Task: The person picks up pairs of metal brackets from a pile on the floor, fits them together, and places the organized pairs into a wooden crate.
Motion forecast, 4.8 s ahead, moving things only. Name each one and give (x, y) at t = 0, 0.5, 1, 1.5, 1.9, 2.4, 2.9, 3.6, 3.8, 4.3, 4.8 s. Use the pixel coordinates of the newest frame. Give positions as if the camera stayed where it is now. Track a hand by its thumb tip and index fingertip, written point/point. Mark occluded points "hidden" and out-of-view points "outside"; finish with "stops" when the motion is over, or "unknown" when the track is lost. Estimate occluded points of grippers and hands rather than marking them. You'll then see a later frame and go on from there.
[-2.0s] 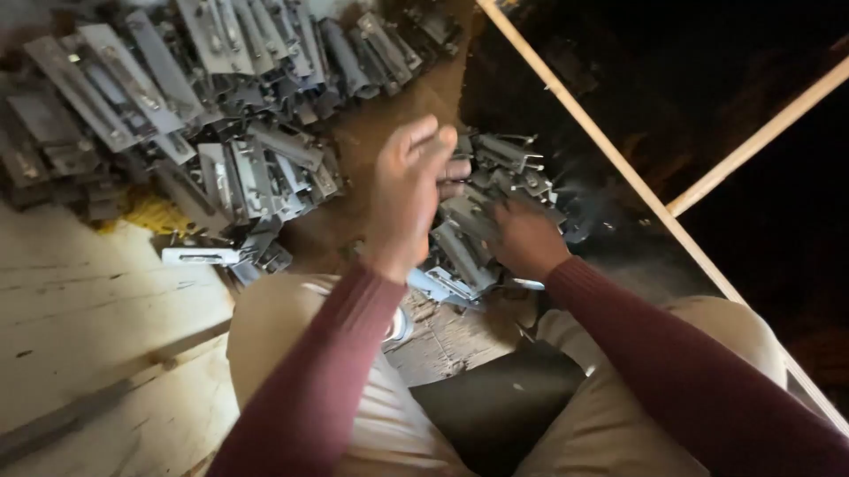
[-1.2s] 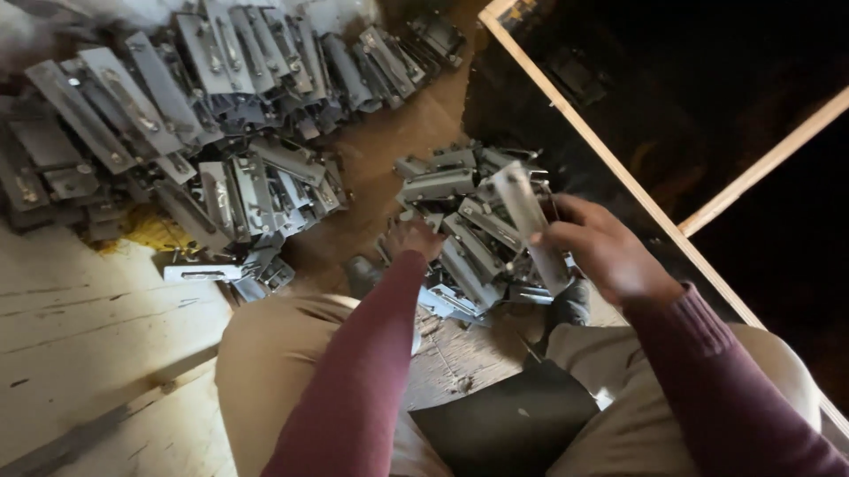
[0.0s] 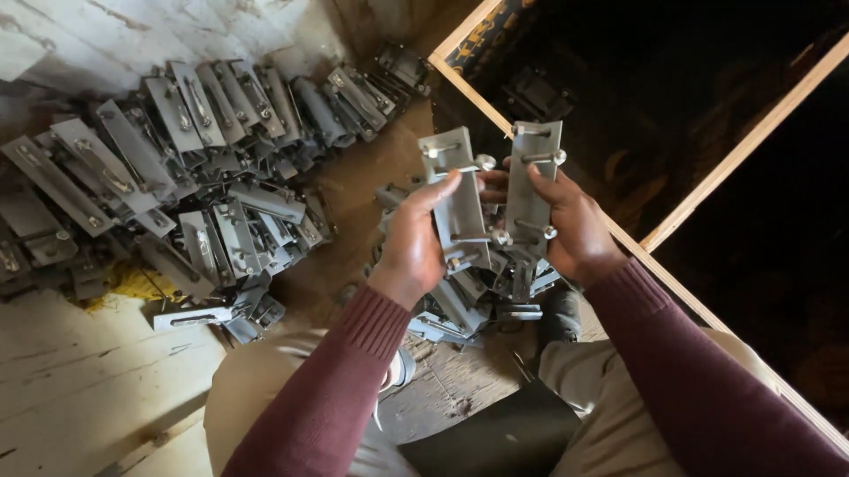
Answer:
grey metal bracket with U-bolt: (532, 186) (501, 200) (475, 213) (480, 208) (552, 130) (609, 55) (578, 70) (569, 84) (567, 80) (573, 75) hidden
grey metal bracket with U-bolt: (455, 196) (465, 201) (453, 194) (461, 189) (536, 133) (597, 63) (572, 76) (562, 90) (561, 86) (568, 81) hidden
left hand: (448, 175)/(467, 176) (461, 181)/(464, 165) (436, 187)/(427, 148) (453, 182)/(463, 178) (458, 155)/(419, 150) (466, 88)/(420, 46) (488, 48)/outside (492, 49)/(472, 1) (493, 49)/(474, 2) (492, 43)/outside (503, 58)/outside
right hand: (529, 167)/(510, 164) (487, 224)/(475, 191) (480, 250)/(459, 239) (464, 235)/(464, 190) (532, 152)/(543, 119) (617, 71)/(602, 51) (606, 71)/(609, 66) (609, 107)/(608, 111) (596, 107)/(595, 111) (589, 103)/(590, 112) (539, 42)/(559, 29)

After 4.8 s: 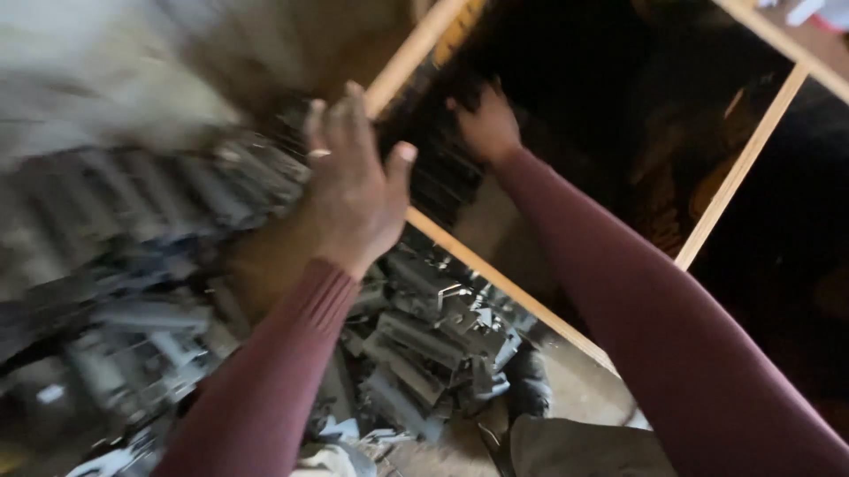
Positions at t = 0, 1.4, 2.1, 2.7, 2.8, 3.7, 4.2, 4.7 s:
grey metal bracket with U-bolt: hidden (397, 377) (400, 390) (287, 377) (285, 370) (294, 339) (294, 361) (294, 363)
grey metal bracket with U-bolt: hidden hidden hidden (410, 371) (407, 363) (419, 416) (459, 345) (449, 326)
left hand: (410, 144)/(349, 84) (267, 319)/(290, 309) (312, 347)/(372, 317) (235, 334)/(266, 341) (232, 325)/(270, 336) (221, 306)/(264, 307) (259, 319)/(290, 322) (252, 317)/(292, 314)
right hand: (454, 97)/(472, 80) (397, 407)/(414, 370) (374, 385)/(416, 330) (393, 405)/(419, 365) (397, 393)/(421, 351) (454, 440)/(390, 378) (469, 341)/(441, 320) (463, 332)/(440, 311)

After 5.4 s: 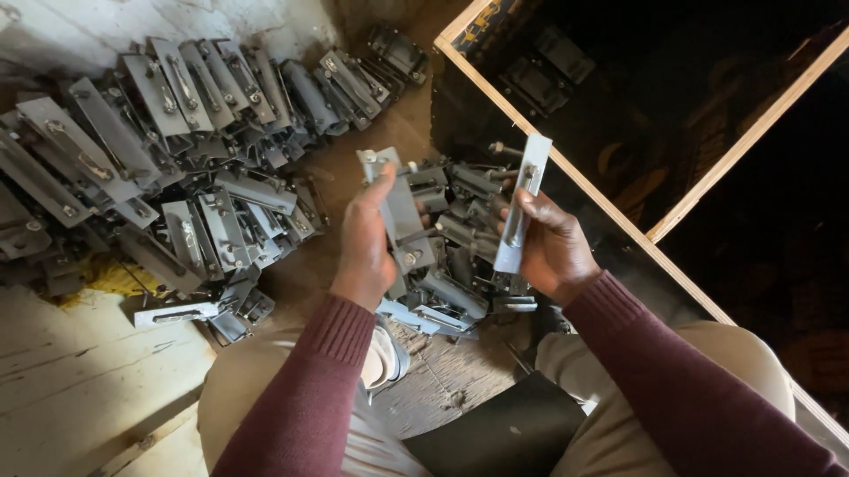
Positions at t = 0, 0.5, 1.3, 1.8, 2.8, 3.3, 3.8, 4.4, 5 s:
grey metal bracket with U-bolt: (397, 212) (430, 215) (435, 217) (539, 114) (529, 176) (514, 207) (516, 208) hidden hidden
grey metal bracket with U-bolt: (523, 203) (512, 210) (463, 218) (574, 115) (536, 177) (520, 206) (521, 206) hidden hidden
left hand: (383, 166)/(393, 176) (431, 172)/(405, 181) (458, 197)/(452, 185) (445, 174)/(439, 154) (533, 144)/(489, 75) (534, 142)/(496, 71) (531, 145)/(496, 69) (535, 134)/(501, 71) (460, 180)/(460, 159)
right hand: (515, 201)/(516, 190) (487, 221)/(477, 195) (465, 230)/(469, 176) (520, 151)/(568, 68) (543, 180)/(542, 159) (526, 168)/(520, 177) (518, 174)/(524, 182) (515, 98)/(521, 64) (506, 249)/(526, 215)

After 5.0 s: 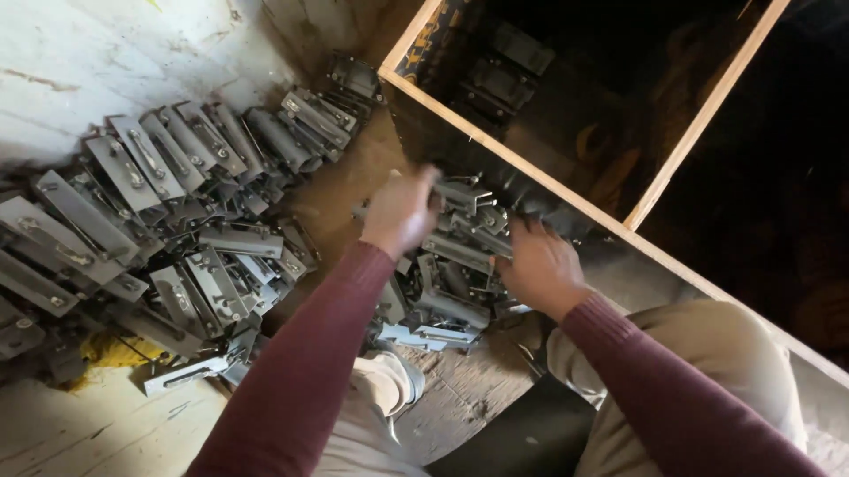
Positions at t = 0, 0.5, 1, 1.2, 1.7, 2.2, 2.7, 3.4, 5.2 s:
grey metal bracket with U-bolt: (458, 196) (464, 195) (429, 172) (400, 185) (419, 204) (428, 197) (443, 214) (556, 89) (520, 186)
grey metal bracket with U-bolt: (488, 238) (493, 225) (479, 221) (513, 230) (474, 174) (447, 179) (459, 207) (579, 85) (528, 187)
left hand: (441, 198)/(437, 178) (463, 200)/(461, 206) (441, 201)/(413, 182) (413, 190)/(384, 180) (387, 174)/(416, 176) (399, 168)/(399, 166) (467, 211)/(447, 180) (483, 190)/(432, 119) (479, 165)/(426, 104)
right hand: (495, 261)/(510, 223) (497, 235)/(494, 214) (507, 243)/(512, 224) (544, 240)/(543, 221) (526, 200)/(526, 188) (489, 212)/(477, 201) (493, 206)/(473, 174) (574, 117)/(583, 53) (516, 141)/(531, 160)

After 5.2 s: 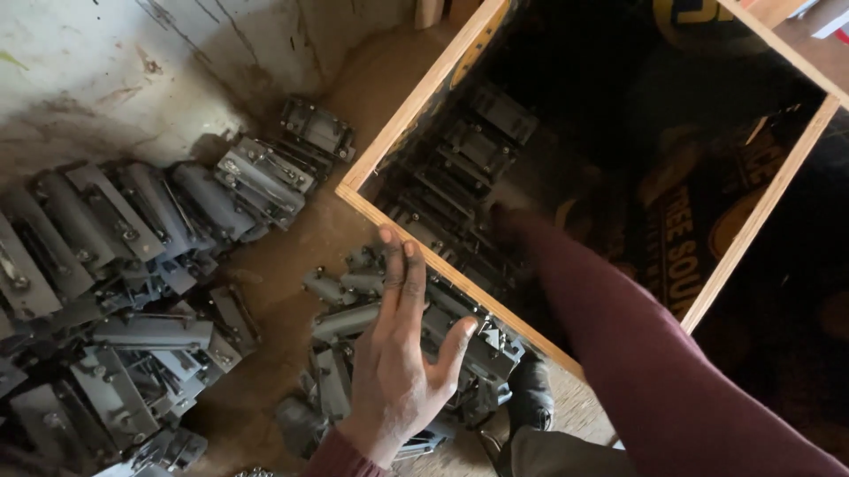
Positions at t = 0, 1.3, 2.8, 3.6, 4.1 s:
grey metal bracket with U-bolt: hidden (448, 366) (444, 313) (493, 381) (493, 378)
grey metal bracket with U-bolt: hidden (405, 461) (448, 459) outside (365, 471)
left hand: (470, 318)/(408, 240) (384, 310)/(406, 240) (449, 434)/(429, 413) (340, 407)/(396, 361) (360, 372)/(382, 343)
right hand: (492, 198)/(506, 216) (461, 208)/(465, 183) (457, 350)/(461, 298) (512, 372)/(464, 350) (493, 345)/(454, 351)

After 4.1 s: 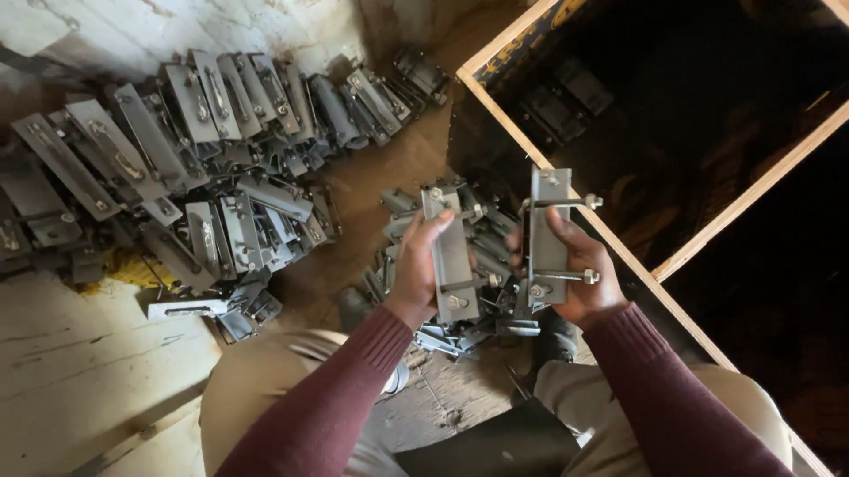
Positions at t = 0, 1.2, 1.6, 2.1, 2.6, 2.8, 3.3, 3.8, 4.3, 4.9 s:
grey metal bracket with U-bolt: (549, 236) (495, 254) (640, 109) (587, 172) (567, 202) (562, 207) (562, 180) hidden hidden hidden
grey metal bracket with U-bolt: (450, 254) (477, 253) (622, 108) (577, 172) (559, 204) (554, 209) (555, 185) hidden hidden hidden
grey metal bracket with U-bolt: hidden hidden hidden hidden hidden hidden hidden (454, 290) (417, 296) (414, 257)
left hand: (447, 215)/(460, 214) (484, 231)/(445, 186) (443, 206)/(444, 185) (489, 270)/(519, 267) unknown
right hand: (555, 211)/(521, 217) (486, 261)/(483, 246) (630, 121)/(640, 88) (589, 175)/(600, 176) (566, 198)/(562, 186) (562, 203)/(566, 183) (569, 145)/(579, 141) (510, 220)/(520, 195) (406, 295)/(418, 283) (406, 268)/(421, 258)

